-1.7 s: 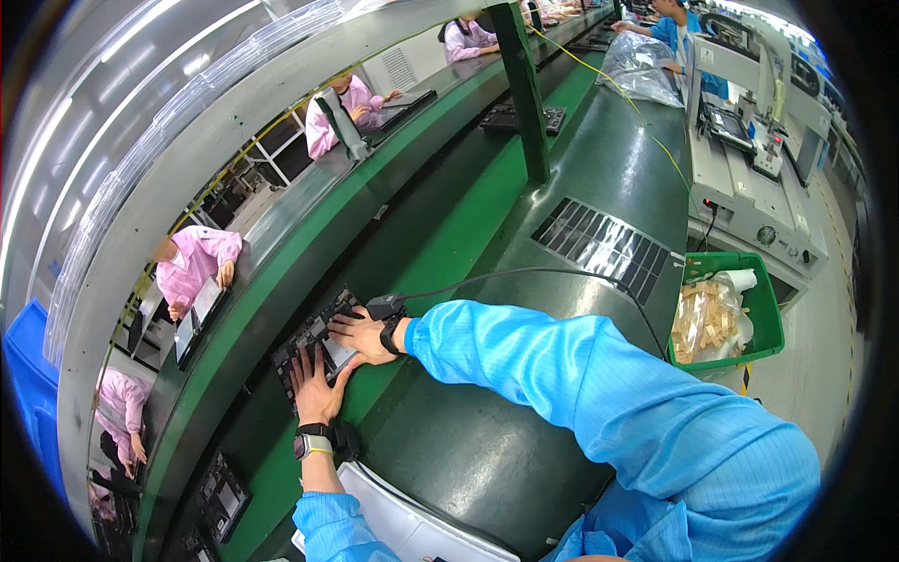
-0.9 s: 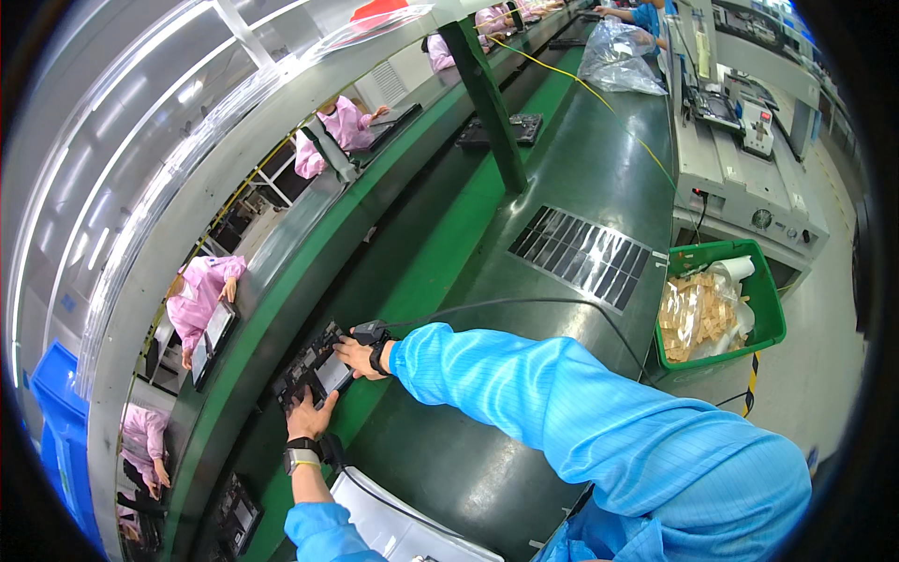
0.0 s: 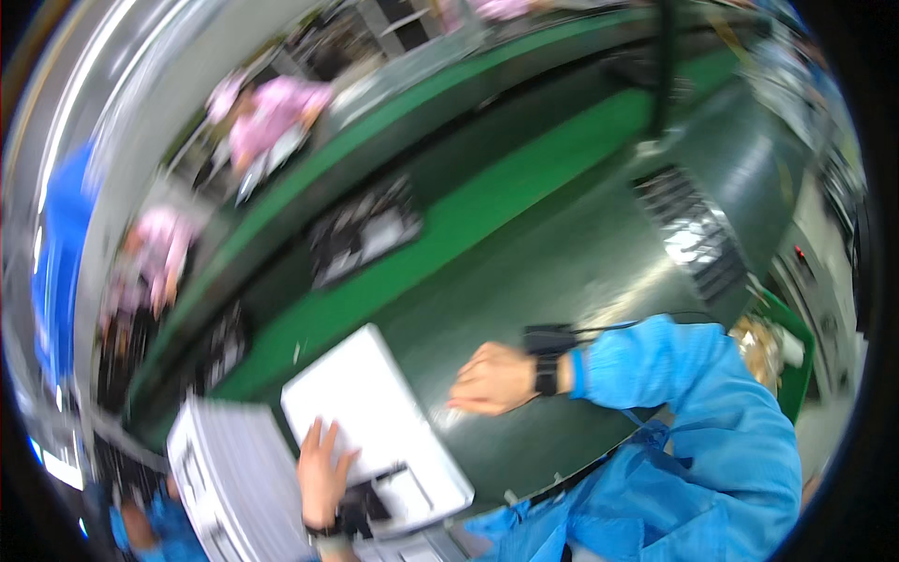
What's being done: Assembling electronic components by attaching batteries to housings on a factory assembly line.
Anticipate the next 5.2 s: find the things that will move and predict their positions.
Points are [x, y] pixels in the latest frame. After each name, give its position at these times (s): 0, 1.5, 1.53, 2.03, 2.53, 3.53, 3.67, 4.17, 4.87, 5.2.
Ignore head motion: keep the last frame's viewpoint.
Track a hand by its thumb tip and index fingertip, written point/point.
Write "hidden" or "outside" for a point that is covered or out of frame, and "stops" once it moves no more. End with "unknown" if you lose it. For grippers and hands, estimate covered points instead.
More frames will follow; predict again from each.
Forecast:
flat black and silver battery: [386, 496] [438, 298] [438, 299] [431, 286] [435, 279] [387, 284] [388, 275] [373, 289] [406, 277] [465, 292]
tan adhesive backing strip: hidden hidden hidden hidden hidden [445, 273] [420, 287] hidden hidden hidden
tan adhesive backing strip: hidden hidden hidden hidden hidden hidden hidden [434, 295] [785, 315] hidden
left hand: [354, 454]/[333, 426] [436, 279]/[422, 264] [435, 278]/[424, 263] [424, 271]/[401, 258] [463, 286]/[412, 245] [384, 269]/[360, 254] [383, 264]/[355, 253] [345, 280]/[371, 249] [384, 263]/[406, 241] [479, 286]/[464, 240]
right hand: [453, 404]/[478, 393] [469, 257]/[463, 246] [469, 256]/[463, 246] [459, 277]/[454, 271] [459, 273]/[453, 267] [468, 271]/[465, 265] [453, 310]/[448, 300] [453, 291]/[456, 288] [781, 331]/[786, 325] [747, 318]/[749, 309]

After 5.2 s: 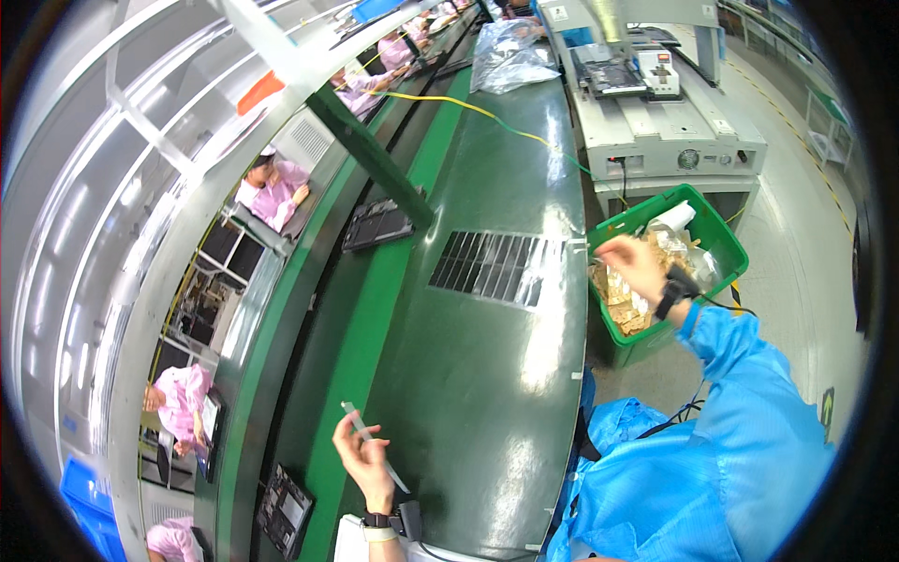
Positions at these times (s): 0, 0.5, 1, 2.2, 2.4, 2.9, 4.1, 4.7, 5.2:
black tablet housing: [379, 223] [379, 223] [379, 223] [349, 328] [345, 335] [332, 350] [326, 378] stops
flat black and silver battery: [375, 447] [485, 375] [487, 363] [498, 364] [497, 365] [402, 309] [350, 366] [351, 372] [347, 383]
left hand: [378, 437]/[350, 415] [495, 396]/[485, 348] [370, 285]/[365, 288] [354, 366]/[367, 382] [352, 359]/[351, 368] [346, 355]/[345, 358] [349, 405]/[320, 366] [353, 412]/[326, 382] [363, 391]/[329, 377]
right hand: [606, 261]/[601, 254] [511, 344]/[502, 329] [535, 341]/[523, 321] [546, 332]/[541, 323] [547, 326]/[544, 319] [442, 250]/[441, 249] [370, 349]/[355, 322] [380, 365]/[345, 334] [364, 391]/[339, 365]

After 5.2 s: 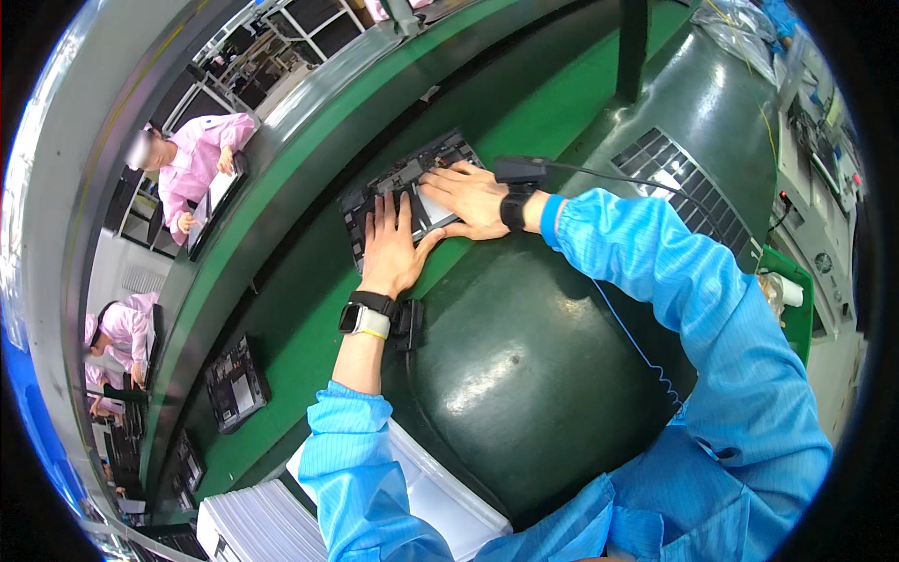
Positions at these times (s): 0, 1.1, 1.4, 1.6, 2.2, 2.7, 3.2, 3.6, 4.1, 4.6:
flat black and silver battery: [419, 212] [367, 226] [367, 226] [367, 226] [367, 226] [367, 226] [367, 226] [367, 226] [367, 226] hidden
empty white plastic tray: [414, 495] [414, 495] [414, 495] [414, 495] [414, 495] [414, 495] [414, 495] [385, 487] outside hidden
left hand: [436, 233]/[400, 194] [388, 248]/[390, 210] [803, 439]/[829, 394] unknown
right hand: [439, 234]/[423, 186] [494, 372]/[487, 363] [498, 354]/[486, 350] [492, 360]/[479, 355] [502, 360]/[491, 346] [645, 207]/[650, 167] [655, 183]/[648, 166] [648, 186]/[644, 169] [518, 305]/[525, 295] [467, 397]/[484, 375]

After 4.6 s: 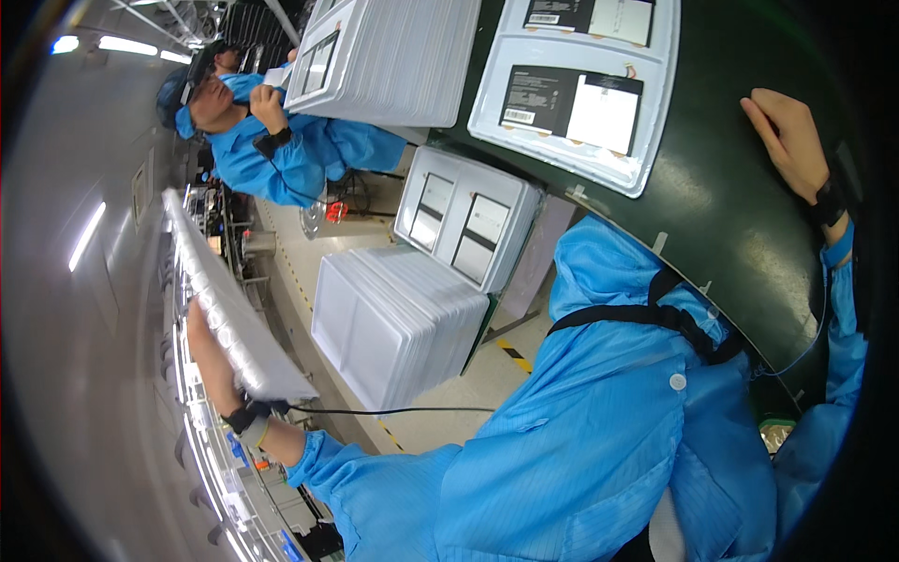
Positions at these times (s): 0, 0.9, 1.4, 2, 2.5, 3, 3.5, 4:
empty white plastic tray: [236, 302] [355, 333] [325, 290] stops
stack of white battery trays: [461, 221] [461, 221] [461, 221] [468, 214] [474, 223] [483, 224] stops
left hand: [221, 313]/[214, 304] [344, 324]/[335, 315] [394, 171]/[380, 176] [417, 153]/[410, 174] [426, 150]/[425, 176] [425, 162]/[425, 182] [417, 167]/[419, 183] [420, 181]/[424, 193]
right hand: [750, 102]/[773, 117] [753, 103]/[776, 118] [617, 267]/[622, 269] [502, 197]/[523, 207] [539, 194]/[544, 200] [568, 199]/[575, 204] [570, 205]/[579, 209] [551, 211]/[554, 213]

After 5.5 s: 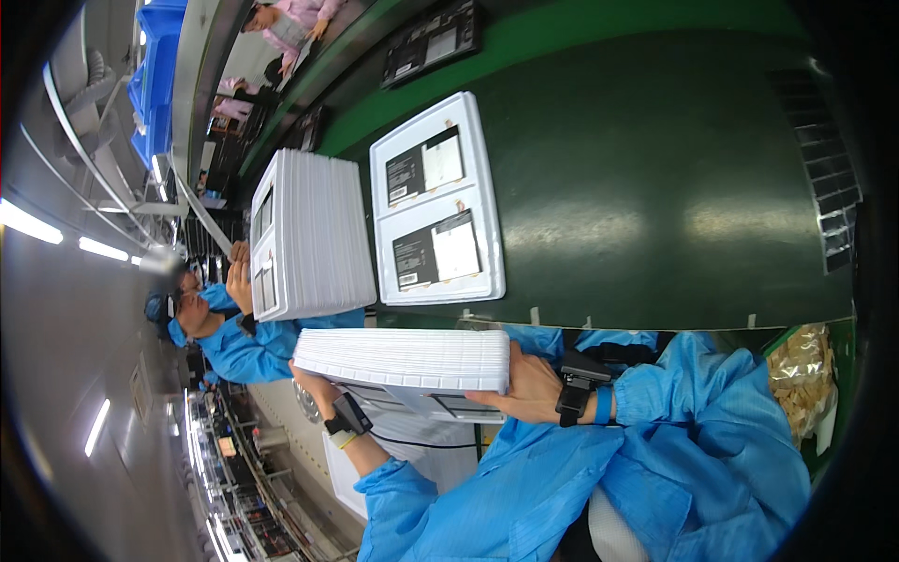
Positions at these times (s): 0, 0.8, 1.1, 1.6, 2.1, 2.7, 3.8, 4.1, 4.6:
stack of white battery trays: [405, 374] [627, 219] [691, 231] [683, 225] [711, 225] [706, 254] [695, 201] stops
clear plastic wrap: hidden hidden [555, 267] [555, 267] [573, 255] [583, 287] [646, 378] [675, 391] [653, 379]
left hand: [313, 355]/[305, 344] outside/[574, 20] [721, 162]/[710, 101] [544, 144]/[540, 101] [554, 155]/[548, 148] [571, 208]/[557, 201] [628, 425]/[646, 428] [629, 460]/[641, 463] [655, 429]/[675, 429]
right hand: [469, 399]/[504, 346] [712, 356]/[698, 314] [739, 356]/[708, 322] [767, 361]/[735, 319] [799, 363]/[770, 332] [764, 437]/[739, 374] [666, 357]/[649, 325] [725, 375]/[715, 378] [627, 398]/[638, 373]

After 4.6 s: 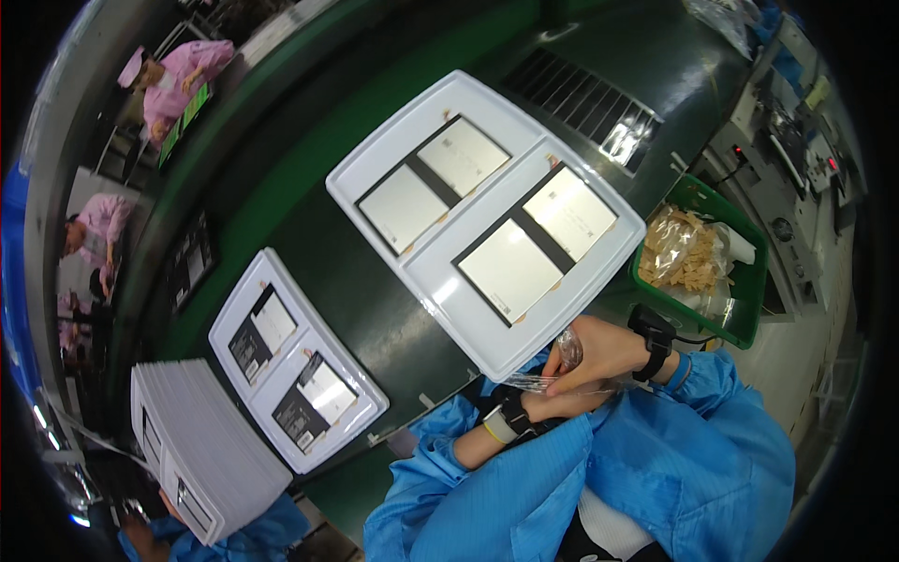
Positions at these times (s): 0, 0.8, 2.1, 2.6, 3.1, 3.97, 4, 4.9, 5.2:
clear plastic wrap: [565, 368] [596, 377] [670, 314] [531, 401] [811, 207] [671, 274] [668, 270] hidden hidden
left hand: [600, 394]/[617, 379] [527, 355]/[513, 331] [584, 420]/[515, 309] [483, 401]/[454, 338] [609, 452]/[643, 426] [578, 305]/[565, 298] [566, 298]/[553, 289] [388, 154]/[391, 150] [400, 149]/[402, 150]
right hand: [552, 393]/[546, 372] [556, 368]/[550, 348] [782, 264]/[775, 280] [530, 348]/[519, 280] [788, 227]/[795, 207] [622, 280]/[625, 250] [622, 280]/[624, 250] [679, 255]/[679, 226] [713, 214]/[713, 196]

